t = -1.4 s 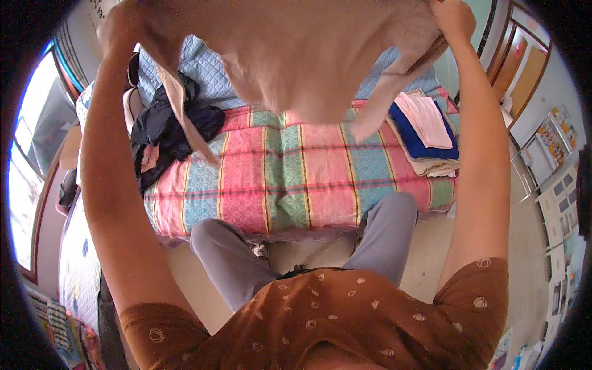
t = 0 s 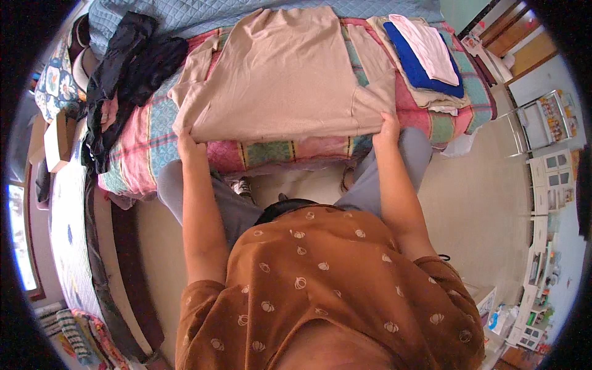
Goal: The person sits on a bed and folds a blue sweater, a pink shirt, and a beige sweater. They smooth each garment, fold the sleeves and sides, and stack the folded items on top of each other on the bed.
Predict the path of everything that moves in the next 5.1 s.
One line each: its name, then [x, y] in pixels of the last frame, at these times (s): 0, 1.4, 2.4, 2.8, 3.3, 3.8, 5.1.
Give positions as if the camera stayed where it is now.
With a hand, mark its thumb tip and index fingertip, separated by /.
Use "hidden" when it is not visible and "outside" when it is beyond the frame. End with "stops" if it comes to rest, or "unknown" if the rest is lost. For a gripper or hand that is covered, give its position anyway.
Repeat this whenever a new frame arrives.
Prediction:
left hand: [189, 125]/[191, 119] [240, 34]/[224, 29] [261, 38]/[255, 26] [256, 36]/[247, 23] [238, 86]/[225, 70] [305, 146]/[302, 122] [333, 147]/[337, 139]
right hand: [381, 111]/[383, 104] [330, 31]/[340, 21] [294, 45]/[295, 31] [321, 33]/[328, 21] [335, 86]/[345, 70] [383, 104]/[395, 104] [446, 96]/[445, 85]

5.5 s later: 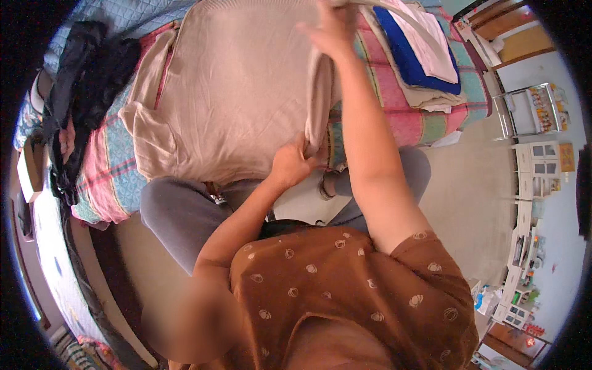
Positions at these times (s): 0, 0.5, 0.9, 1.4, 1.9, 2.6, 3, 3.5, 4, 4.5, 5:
left hand: [323, 161]/[308, 142] [301, 145]/[302, 141] [307, 144]/[304, 153] [310, 152]/[305, 159] [311, 158]/[303, 166] [308, 148]/[305, 150] [310, 156]/[303, 159] [305, 145]/[298, 160] [310, 151]/[302, 167] [310, 144]/[300, 162] [303, 148]/[300, 153]
right hand: [298, 29]/[318, 4] [312, 27]/[314, 24] [288, 11]/[298, 9] [307, 8]/[315, 5] [309, 3]/[315, 0] [327, 81]/[325, 78] [341, 96]/[350, 81] [307, 62]/[307, 48] [271, 12]/outside [326, 31]/[333, 26] [339, 92]/[346, 88]

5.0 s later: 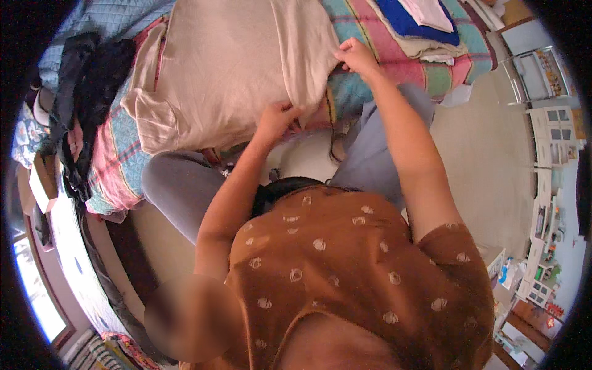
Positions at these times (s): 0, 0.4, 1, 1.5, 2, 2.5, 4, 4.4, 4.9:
left hand: [303, 107]/[301, 113] [306, 141]/[307, 143] [283, 128]/[293, 136] [195, 94]/[201, 97] [240, 108]/[242, 105] [301, 112]/[298, 111] [300, 115]/[303, 109] [298, 114]/[301, 107] [273, 101]/[276, 96]
right hand: [334, 52]/[341, 48] [336, 52]/[344, 52] [322, 59]/[327, 40] [286, 82]/[291, 53] [327, 47]/[342, 34] [331, 43]/[333, 42] outside [328, 35]/[333, 38] [324, 44]/[327, 43]

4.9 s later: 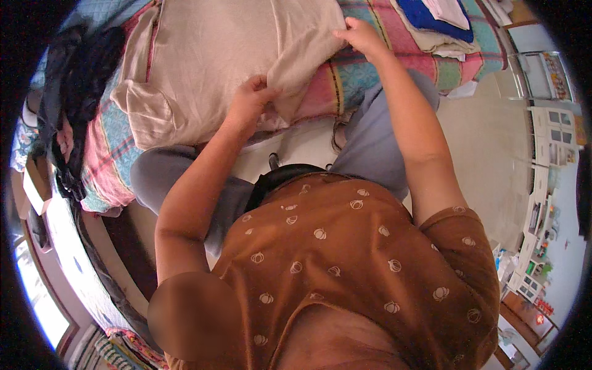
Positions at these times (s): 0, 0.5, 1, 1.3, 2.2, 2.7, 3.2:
beige sweater: [229, 48] [237, 48] [240, 30] [253, 34] [240, 34] [239, 38] [249, 39]
left hand: [280, 90]/[282, 84] [283, 94]/[285, 92] [274, 52]/[273, 52] outside [283, 61]/[282, 54] [335, 96]/[338, 76] [339, 99]/[350, 77]
right hand: [335, 31]/[338, 29] [314, 69]/[324, 59] [298, 107]/[292, 90] [291, 116]/[283, 89] [333, 44]/[339, 36] [324, 16]/[335, 4] [408, 17]/[401, 13]

